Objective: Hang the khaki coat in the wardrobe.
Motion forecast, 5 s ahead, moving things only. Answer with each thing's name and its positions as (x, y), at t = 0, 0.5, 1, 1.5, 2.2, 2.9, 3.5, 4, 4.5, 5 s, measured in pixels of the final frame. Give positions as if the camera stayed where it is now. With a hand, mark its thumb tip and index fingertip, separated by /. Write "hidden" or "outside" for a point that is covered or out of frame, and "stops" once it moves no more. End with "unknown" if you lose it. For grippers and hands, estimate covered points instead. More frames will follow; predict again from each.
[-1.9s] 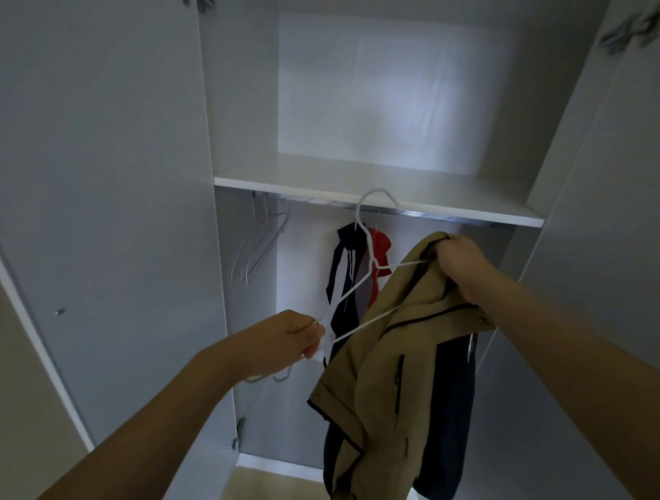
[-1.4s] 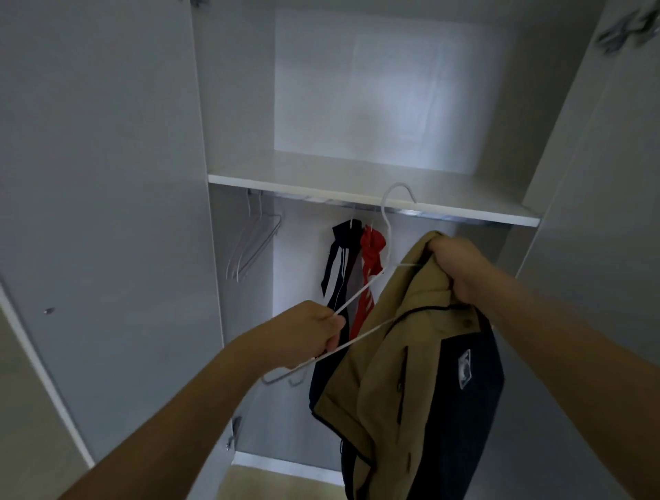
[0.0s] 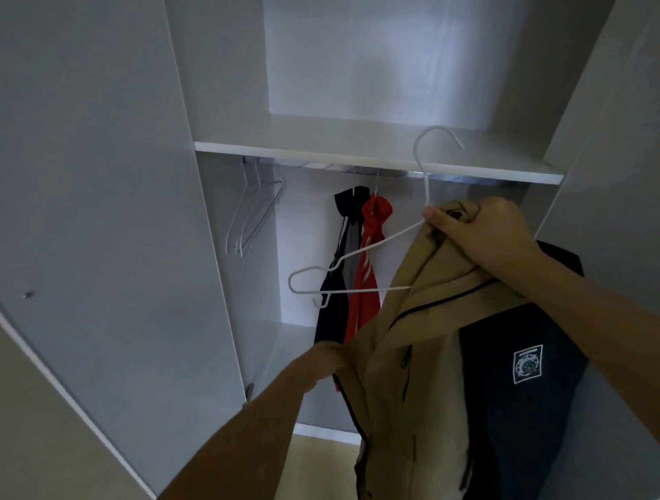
khaki and black coat: (454, 361) (423, 360) (387, 339) (403, 338) (439, 337) (430, 354) (380, 374) (380, 370) (367, 368) (372, 352)
white wire hanger: (421, 232) (452, 225) (413, 126) (410, 55) (468, 71) (472, 152) (414, 190) (417, 187) (403, 185) (458, 189)
left hand: (356, 361)/(354, 364) (306, 204)/(314, 207) (398, 108)/(396, 122) (366, 326)/(358, 322) (334, 324)/(336, 286) (318, 256)/(328, 271) (363, 246)/(375, 243) (337, 276)/(335, 281) (346, 265)/(359, 252) (316, 351)/(319, 353)
right hand: (429, 210)/(468, 239) (458, 217)/(494, 255) (400, 187)/(417, 204) (413, 164)/(443, 192) (460, 177)/(488, 209) (478, 251)/(459, 238) (380, 301)/(391, 228) (398, 286)/(402, 228) (389, 277)/(383, 268) (417, 256)/(413, 268)

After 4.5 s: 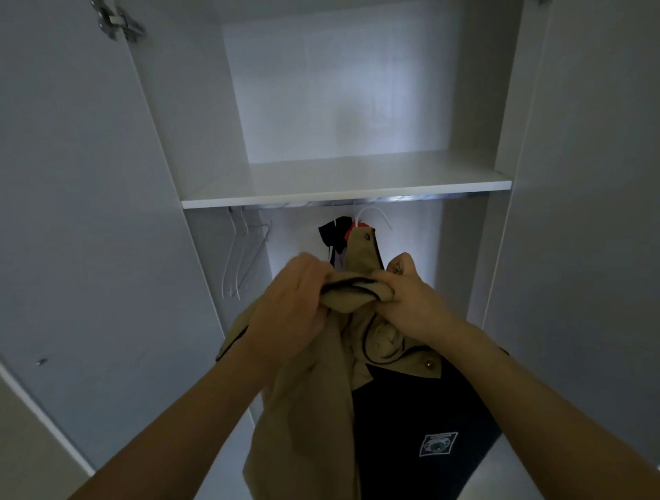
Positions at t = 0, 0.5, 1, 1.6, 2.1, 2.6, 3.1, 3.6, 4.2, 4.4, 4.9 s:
khaki and black coat: (356, 381) (360, 366) (346, 360) (359, 387) (382, 403) (376, 405) (370, 428) (368, 437) (387, 419) (383, 411) (364, 415)
white wire hanger: (363, 212) (408, 209) (424, 224) (434, 265) (479, 280) (473, 288) (440, 298) (387, 291) (445, 289) (462, 311) (410, 302)
left hand: (323, 290)/(331, 276) (308, 373)/(313, 376) (290, 332)/(290, 310) (345, 370)/(343, 336) (358, 395)/(367, 361) (306, 334)/(313, 328) (351, 332)/(355, 335) (361, 342)/(369, 334) (308, 363)/(321, 350) (328, 312)/(324, 308) (344, 321)/(354, 321)
right hand: (366, 295)/(358, 288) (387, 272)/(384, 283) (395, 297)/(387, 296) (401, 336)/(396, 327) (435, 348)/(435, 337) (424, 356)/(425, 349) (387, 388)/(420, 320) (374, 365)/(376, 362) (418, 363)/(418, 366) (411, 378)/(419, 363) (388, 380)/(379, 366)

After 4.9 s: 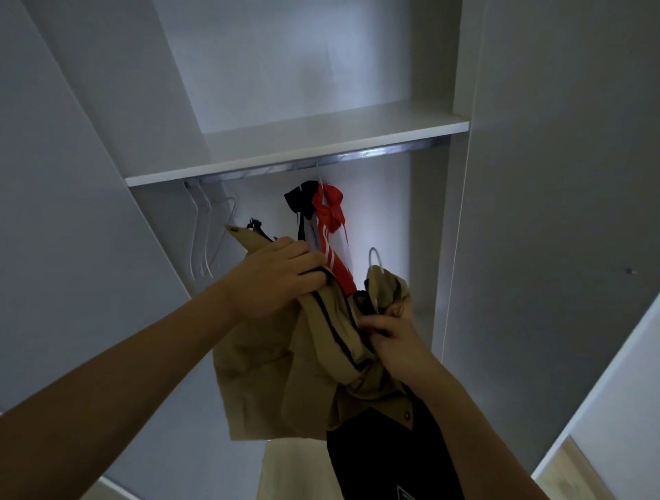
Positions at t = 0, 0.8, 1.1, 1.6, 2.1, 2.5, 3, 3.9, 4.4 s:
khaki and black coat: (335, 366) (347, 377) (340, 386) (345, 392) (349, 388) (344, 395) (348, 400) (349, 401) (357, 436)
white wire hanger: (372, 254) (371, 272) (362, 279) (354, 286) (370, 286) (377, 293) (380, 329) (359, 295) (366, 319)
left hand: (307, 280)/(317, 278) (288, 279)/(299, 274) (294, 274)/(302, 264) (290, 293)/(300, 289) (277, 279)/(289, 274) (307, 272)/(308, 291) (322, 297)/(328, 296) (296, 309)/(315, 306) (331, 337)/(331, 330)
right hand: (357, 331)/(346, 319) (357, 338)/(361, 335) (360, 340)/(359, 319) (356, 337)/(359, 335) (364, 333)/(370, 328) (370, 339)/(380, 349) (370, 358)/(368, 363) (366, 319)/(367, 348) (371, 346)/(376, 369)

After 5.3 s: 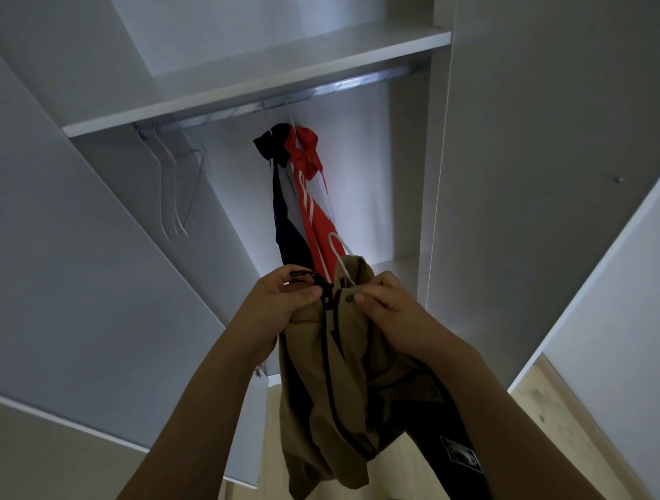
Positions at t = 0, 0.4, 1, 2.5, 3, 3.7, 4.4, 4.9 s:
khaki and black coat: (356, 381) (355, 381) (364, 383) (361, 373) (364, 363) (375, 365) (377, 359) (366, 374)
white wire hanger: (341, 262) (339, 260) (335, 269) (343, 251) (350, 245) (372, 238) (397, 234) (354, 249)
left hand: (321, 289)/(322, 277) (325, 286)/(325, 276) (327, 296)/(330, 287) (340, 305)/(339, 295) (341, 287)/(342, 284) (346, 330)/(348, 332) (348, 283)/(342, 293) (342, 269)/(345, 271)
right hand: (355, 292)/(346, 299) (352, 291)/(350, 306) (355, 295)/(349, 309) (352, 290)/(346, 298) (353, 281)/(347, 286) (366, 272)/(361, 279) (377, 269)/(379, 285) (352, 301)/(360, 315)

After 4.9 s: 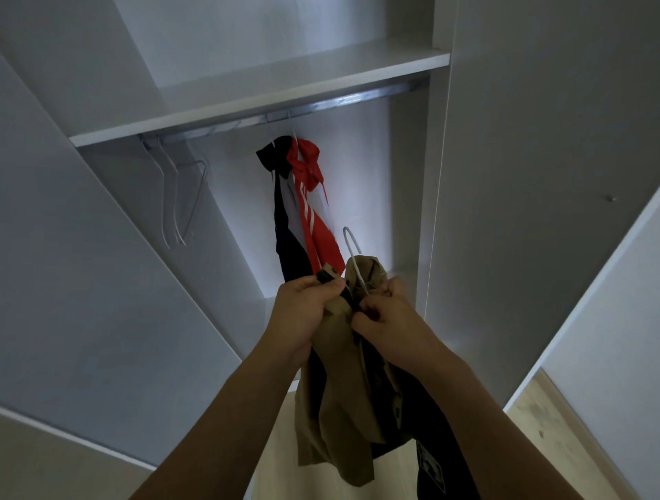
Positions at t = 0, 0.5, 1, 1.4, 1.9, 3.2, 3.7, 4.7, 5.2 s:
khaki and black coat: (366, 387) (368, 387) (372, 360) (362, 349) (357, 350) (354, 319) (352, 314) (370, 306) (359, 300)
white wire hanger: (355, 262) (354, 262) (394, 239) (363, 224) (407, 212) (360, 187) (362, 180) (351, 165) (367, 151)
left hand: (343, 281)/(346, 283) (328, 280)/(329, 283) (282, 273)/(287, 271) (332, 285)/(324, 252) (315, 283)/(309, 299) (338, 293)/(323, 314) (322, 298)/(316, 320) (327, 238)/(336, 223) (318, 256)/(309, 264)
right hand: (352, 313)/(360, 327) (365, 304)/(370, 321) (388, 278)/(387, 293) (359, 264)/(356, 280) (392, 249)/(388, 263) (365, 220)/(364, 239) (362, 223)/(363, 237) (349, 202)/(359, 227) (361, 187)/(367, 212)

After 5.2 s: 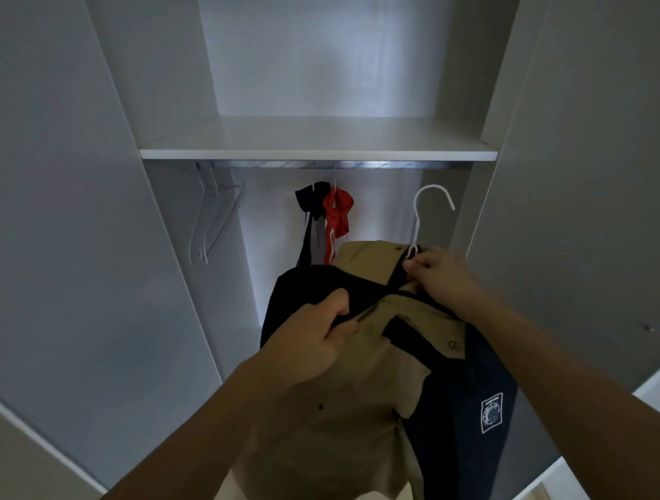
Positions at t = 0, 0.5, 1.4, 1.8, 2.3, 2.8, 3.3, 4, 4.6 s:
khaki and black coat: (387, 371) (374, 372) (372, 388) (369, 381) (363, 366) (375, 390) (357, 378) (230, 399) (209, 341)
white wire hanger: (417, 227) (370, 259) (391, 242) (389, 224) (387, 231) (386, 246) (396, 233) (232, 234) (214, 233)
left hand: (356, 318)/(347, 326) (339, 329)/(328, 343) (331, 343)/(328, 357) (312, 337)/(302, 356) (315, 322)/(302, 343) (322, 290)/(316, 307) (324, 281)/(325, 295) (198, 365)/(218, 367) (184, 308)/(193, 312)
right hand: (404, 258)/(406, 282) (363, 294)/(368, 309) (370, 279)/(378, 294) (366, 244)/(370, 264) (363, 247)/(369, 276) (374, 255)/(388, 293) (385, 251)/(388, 264) (232, 249)/(245, 272) (206, 251)/(204, 258)

